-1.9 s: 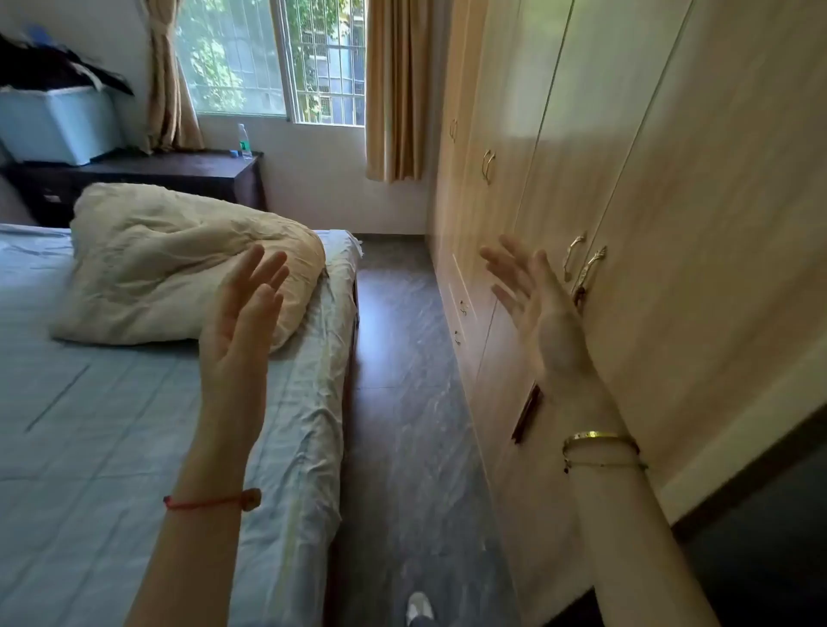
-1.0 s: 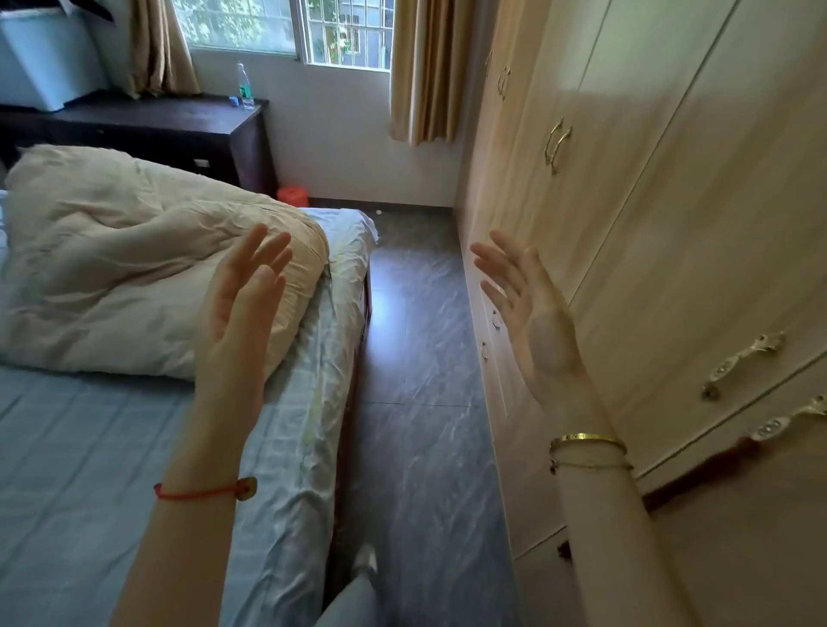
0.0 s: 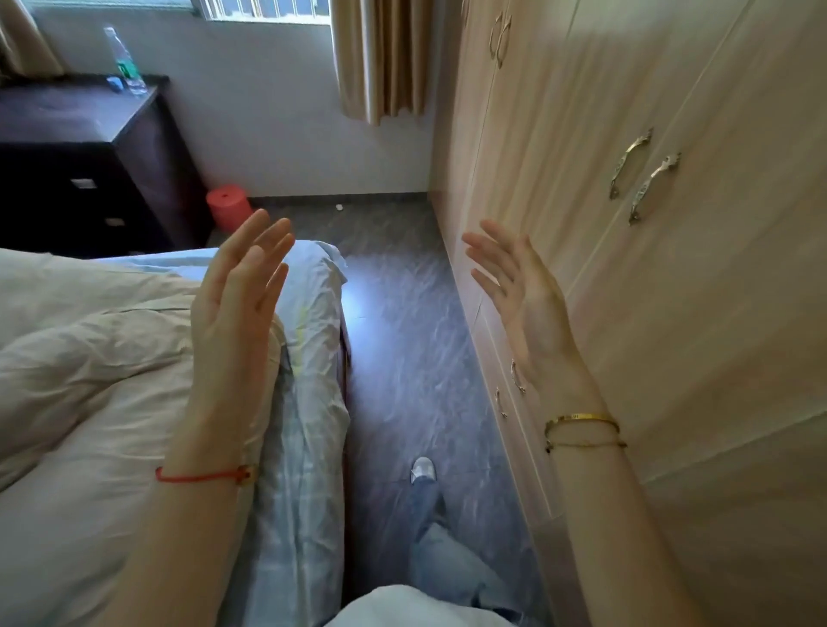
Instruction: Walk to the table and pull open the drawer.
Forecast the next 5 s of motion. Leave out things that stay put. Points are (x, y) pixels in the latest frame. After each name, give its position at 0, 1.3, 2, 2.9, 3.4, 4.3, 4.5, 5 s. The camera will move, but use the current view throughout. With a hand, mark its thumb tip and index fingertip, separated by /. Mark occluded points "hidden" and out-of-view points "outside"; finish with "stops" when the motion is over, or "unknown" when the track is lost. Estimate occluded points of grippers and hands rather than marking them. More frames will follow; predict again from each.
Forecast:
left hand: (261, 251)/(268, 214) (285, 25)/(285, 13) (238, 2)/outside (60, 20)/(46, 8) outside outside outside outside
right hand: (520, 237)/(482, 222) (386, 26)/(372, 29) outside/(292, 0) (114, 10)/(99, 21) (31, 13)/(16, 24) outside outside outside

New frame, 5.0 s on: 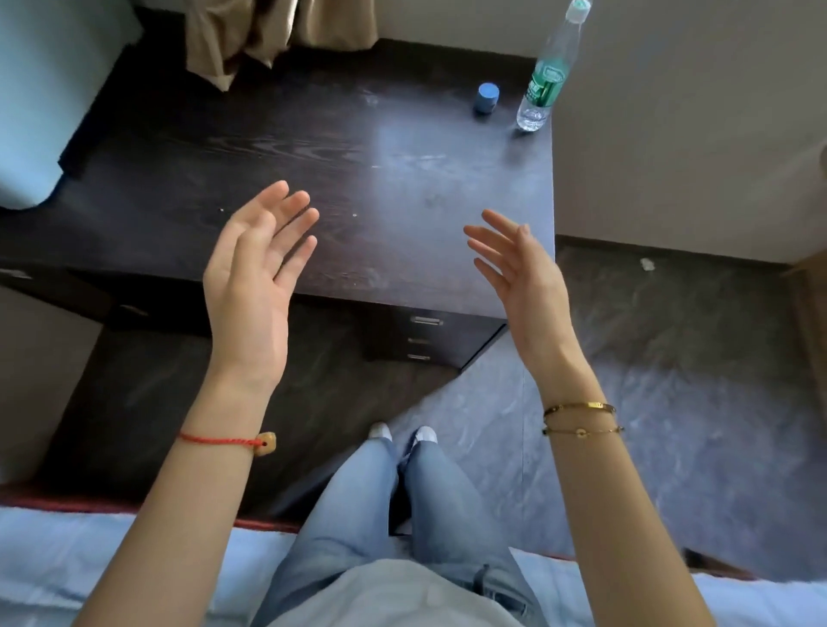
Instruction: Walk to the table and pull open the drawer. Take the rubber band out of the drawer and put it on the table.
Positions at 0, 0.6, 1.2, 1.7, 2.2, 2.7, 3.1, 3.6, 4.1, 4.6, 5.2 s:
dark wooden drawer with metal handle: (426, 322) (426, 322) (426, 322) (433, 320) (423, 361) (420, 399) stops
left hand: (269, 216)/(288, 189) (354, 360)/(367, 341) (411, 343)/(423, 337) (422, 331)/(429, 321) (421, 375)/(430, 368) (415, 418)/(427, 413) (412, 399)/(427, 406) (381, 354)/(390, 345) (373, 360)/(373, 354) (380, 358)/(377, 351) (401, 361)/(406, 353)
right hand: (521, 230)/(482, 217) (488, 364)/(465, 347) (509, 362)/(488, 348) (512, 350)/(493, 338) (510, 376)/(491, 362) (500, 412)/(481, 397) (503, 385)/(487, 372) (442, 349)/(436, 342) (398, 362)/(399, 360) (397, 354)/(401, 356) (413, 358)/(414, 356)

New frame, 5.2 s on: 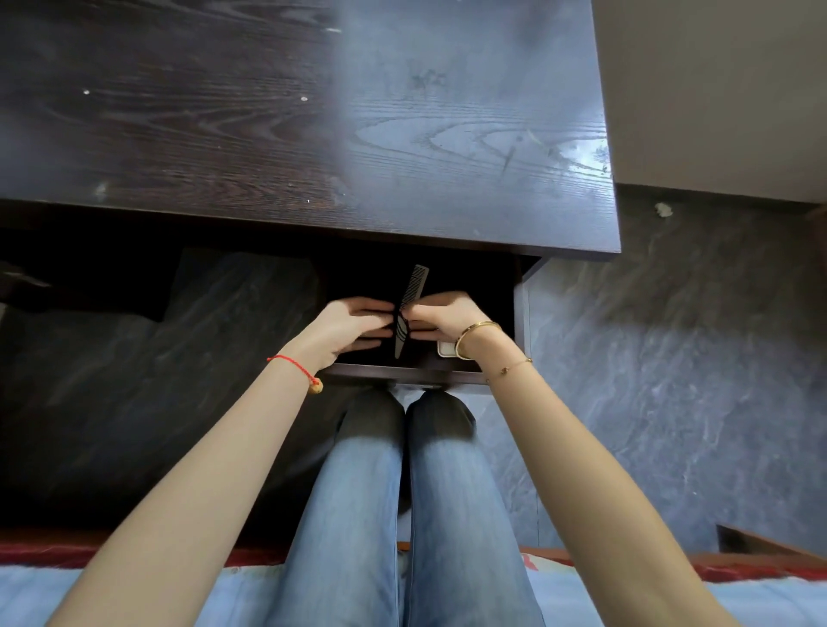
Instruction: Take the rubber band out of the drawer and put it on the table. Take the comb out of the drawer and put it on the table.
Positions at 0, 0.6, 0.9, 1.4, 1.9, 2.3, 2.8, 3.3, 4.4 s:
black rubber band bunch: (401, 323) (432, 253) (379, 138) (354, 125) (360, 137) stops
white comb: (412, 296) (412, 296) (412, 296) (412, 296) (412, 296) (412, 296) (412, 296) (411, 309) (449, 120)
left hand: (387, 321)/(393, 310) (423, 269)/(423, 259) (369, 142)/(366, 140) (323, 121)/(332, 120) (350, 167)/(376, 157) (406, 322)/(417, 320) (396, 295)/(399, 304) (400, 303)/(408, 301) (441, 145)/(430, 121)
right hand: (404, 317)/(406, 314) (454, 243)/(455, 245) (399, 109)/(397, 107) (387, 89)/(372, 105) (503, 143)/(474, 151) (480, 327)/(463, 329) (424, 306)/(413, 305) (411, 310)/(410, 307) (459, 127)/(459, 128)

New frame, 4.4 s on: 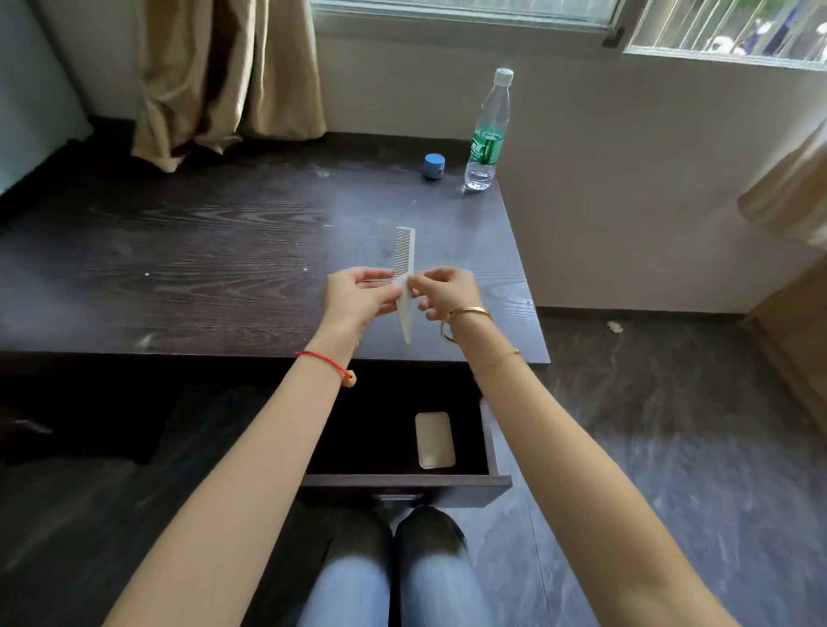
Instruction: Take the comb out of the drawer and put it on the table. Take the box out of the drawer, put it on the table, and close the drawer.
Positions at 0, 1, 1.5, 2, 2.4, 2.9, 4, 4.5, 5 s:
white comb: (404, 281) (394, 299) stops
small white rectangular box: (434, 440) (434, 440) (434, 440) (428, 442) (437, 421) (465, 320) (449, 297) stops
left hand: (399, 297)/(392, 282) (388, 338)/(398, 334) (402, 419)/(408, 421) (407, 422)/(418, 423) (422, 415)/(419, 404) (441, 324)/(443, 313) (408, 312)/(423, 293) (360, 477)/(377, 464) (363, 506)/(363, 486)
right hand: (411, 284)/(412, 285) (431, 333)/(424, 349) (451, 425)/(453, 430) (445, 417)/(446, 424) (452, 412)/(452, 410) (493, 328)/(487, 314) (484, 309)/(469, 295) (482, 422)/(470, 410) (457, 491)/(451, 486)

